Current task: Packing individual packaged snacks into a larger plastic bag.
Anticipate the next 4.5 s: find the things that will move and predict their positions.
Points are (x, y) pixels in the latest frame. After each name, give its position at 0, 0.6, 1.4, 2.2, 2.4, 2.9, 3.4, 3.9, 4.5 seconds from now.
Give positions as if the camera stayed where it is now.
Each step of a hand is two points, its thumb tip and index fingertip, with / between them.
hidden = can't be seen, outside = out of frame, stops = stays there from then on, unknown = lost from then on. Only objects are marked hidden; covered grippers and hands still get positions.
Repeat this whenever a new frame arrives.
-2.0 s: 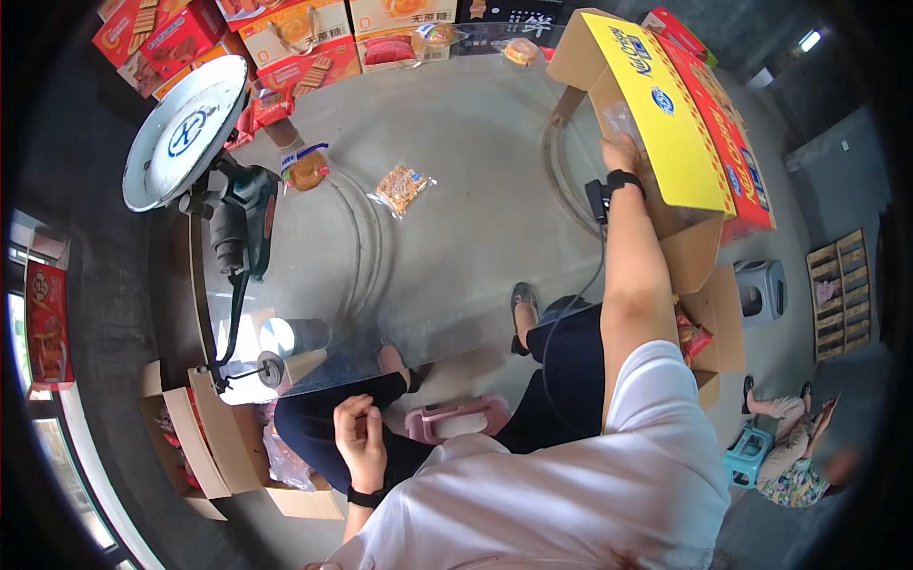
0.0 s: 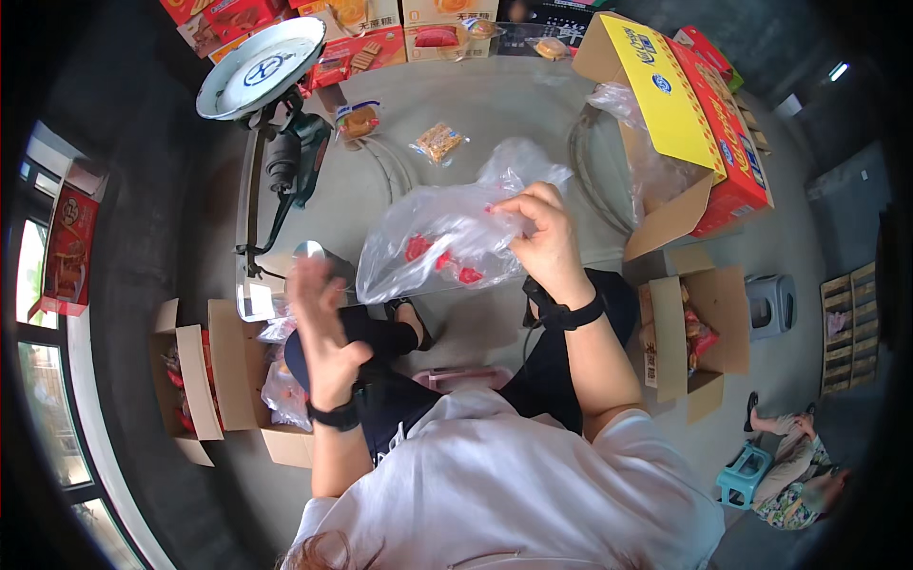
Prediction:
clear plastic bag with red print: (445, 239) (436, 258) (408, 318) (444, 256) (453, 263) (480, 284) (510, 254) (586, 116) (664, 149)
plain clear plastic bag: (659, 174) (659, 174) (659, 174) (659, 174) (659, 174) (664, 181) (366, 216) (376, 178) (381, 207)
left hand: (368, 364)/(295, 260) (348, 277)/(342, 268) (435, 381)/(450, 372) (414, 320)/(430, 294) (412, 305)/(414, 290) (451, 371)/(432, 335) (419, 249)/(412, 228) (421, 237)/(414, 230) (413, 248)/(412, 248)
right hand: (510, 230)/(499, 211) (550, 221)/(541, 210) (470, 248)/(474, 237) (457, 309)/(443, 280) (475, 314)/(454, 278) (623, 180)/(631, 172) (499, 254)/(536, 167) (614, 134)/(606, 126) (676, 145)/(685, 146)

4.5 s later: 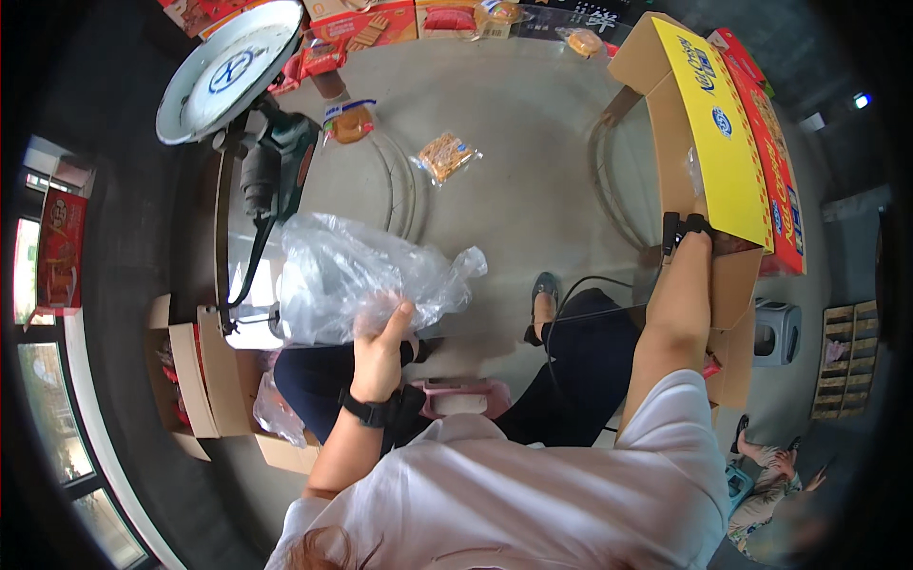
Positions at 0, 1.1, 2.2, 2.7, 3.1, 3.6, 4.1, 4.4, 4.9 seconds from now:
plain clear plastic bag: (364, 278) (382, 341) (434, 351) (482, 338) (442, 347) (459, 343) (432, 299) (432, 278) (437, 276)
left hand: (405, 303)/(404, 300) (334, 326)/(372, 319) (358, 347)/(365, 344) (423, 436)/(392, 422) (315, 352)/(321, 355) (363, 401)/(358, 391) (374, 327)/(329, 272) (370, 309)/(326, 246) (370, 292)/(356, 256)
right hand: (708, 172)/(717, 172) (439, 365)/(438, 288) (505, 335)/(511, 280) (570, 264)/(569, 259) (555, 316)/(544, 295) (584, 264)/(579, 265) (494, 307)/(511, 235) (518, 206)/(516, 179) (464, 116)/(476, 83)

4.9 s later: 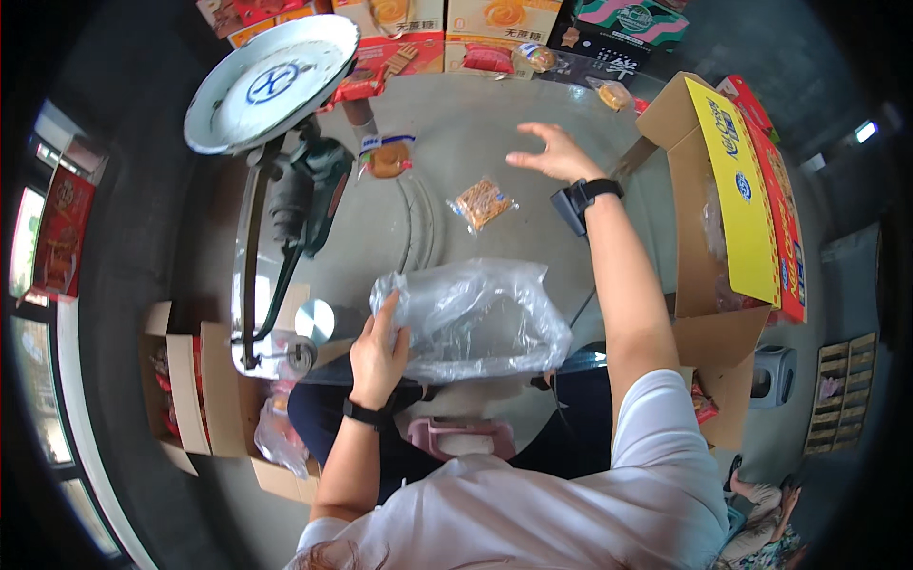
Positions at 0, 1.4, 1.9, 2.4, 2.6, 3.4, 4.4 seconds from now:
plain clear plastic bag: (471, 321) (485, 308) stops
round bun in clear wrapper: (612, 95) (546, 152) (545, 156) (552, 161) (548, 160) (548, 160) (541, 204)
round bun in clear wrapper: (538, 57) (538, 57) (538, 57) (538, 57) (538, 57) (529, 59) (535, 151)
bun in clear wrapper with blue stripe: (387, 157) (387, 157) (387, 157) (387, 157) (387, 157) hidden (418, 163)
red snack packet: (486, 60) (486, 60) (486, 60) (486, 60) (486, 60) (493, 59) (479, 158)
left hand: (403, 330)/(393, 294) (475, 207)/(471, 175) (380, 75)/(353, 56) (417, 90)/(400, 67) (411, 107)/(393, 78) (490, 87)/(478, 47) (436, 185)/(426, 152)
right hand: (510, 162)/(522, 129) (551, 163)/(530, 135) (548, 166)/(529, 132) (554, 170)/(530, 137) (552, 149)/(534, 117) (530, 76)/(535, 45) (530, 207)/(534, 166)

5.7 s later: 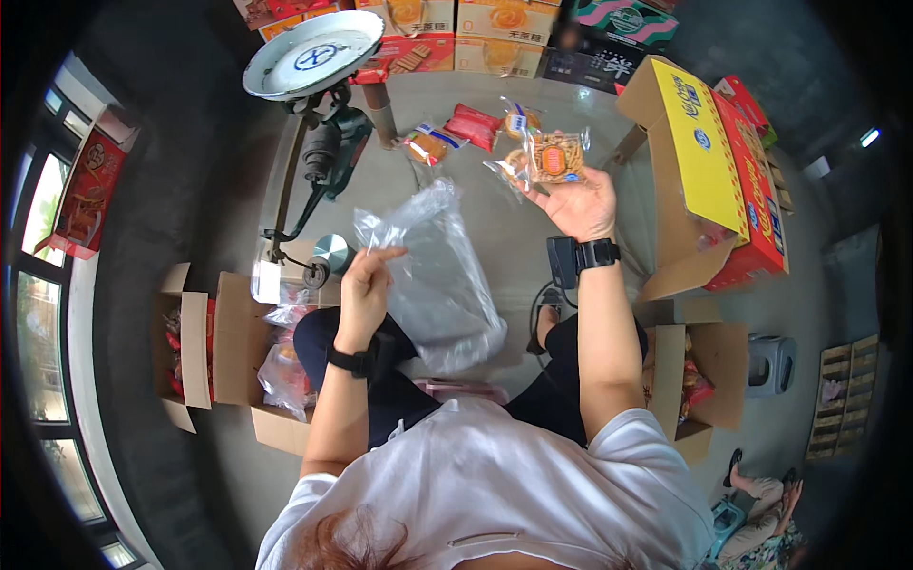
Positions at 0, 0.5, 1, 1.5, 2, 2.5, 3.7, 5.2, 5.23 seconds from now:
plain clear plastic bag: (435, 278) (438, 223) (409, 264) (409, 264) (416, 280) (422, 275) (457, 270) (455, 249) (452, 249)
square crispy snack in clear wrapper: (555, 157) (492, 241) (475, 253) (495, 241) (488, 265) (503, 258) (533, 216) (437, 240) (437, 240)
left hand: (381, 274)/(400, 253) (419, 255)/(398, 220) (485, 297)/(485, 285) (475, 287)/(452, 233) (488, 298)/(485, 262) (485, 280)/(483, 270) (420, 281)/(444, 258) (460, 267)/(463, 238) (462, 266)/(466, 238)
right hand: (585, 164)/(555, 142) (486, 246)/(489, 231) (475, 266)/(480, 244) (490, 257)/(499, 228) (490, 272)/(499, 233) (531, 245)/(515, 242) (547, 213)/(542, 210) (480, 293)/(467, 254) (491, 267)/(482, 229)

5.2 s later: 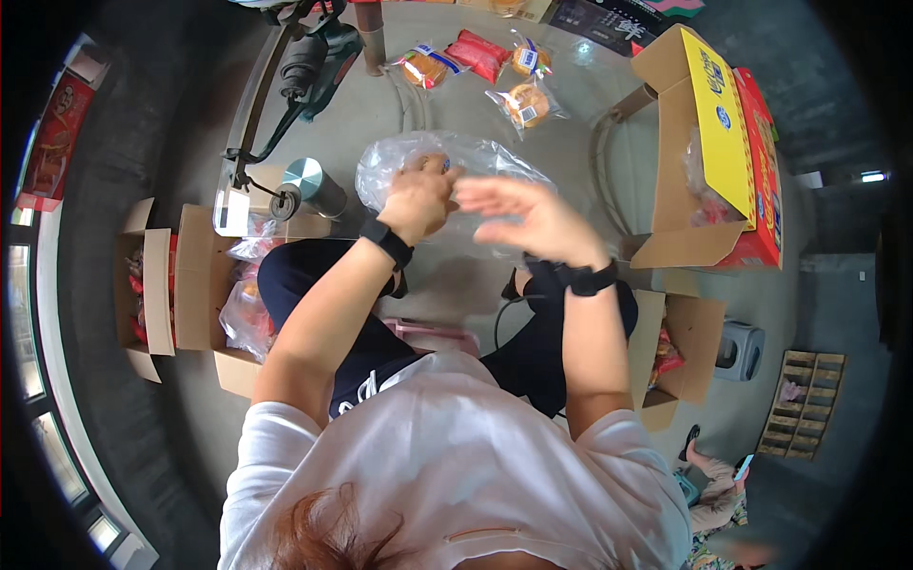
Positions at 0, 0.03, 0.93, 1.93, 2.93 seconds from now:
round bun in clear wrapper: (526, 104) (526, 104) (586, 126) (414, 255) (441, 288)
left hand: (449, 203)/(456, 172) (453, 203)/(461, 172) (459, 281)/(453, 238) (425, 281)/(396, 213) (416, 256)/(435, 250)
right hand: (476, 235)/(464, 189) (493, 207)/(485, 163) (573, 148)/(591, 110) (438, 257)/(440, 223) (459, 298)/(458, 248)

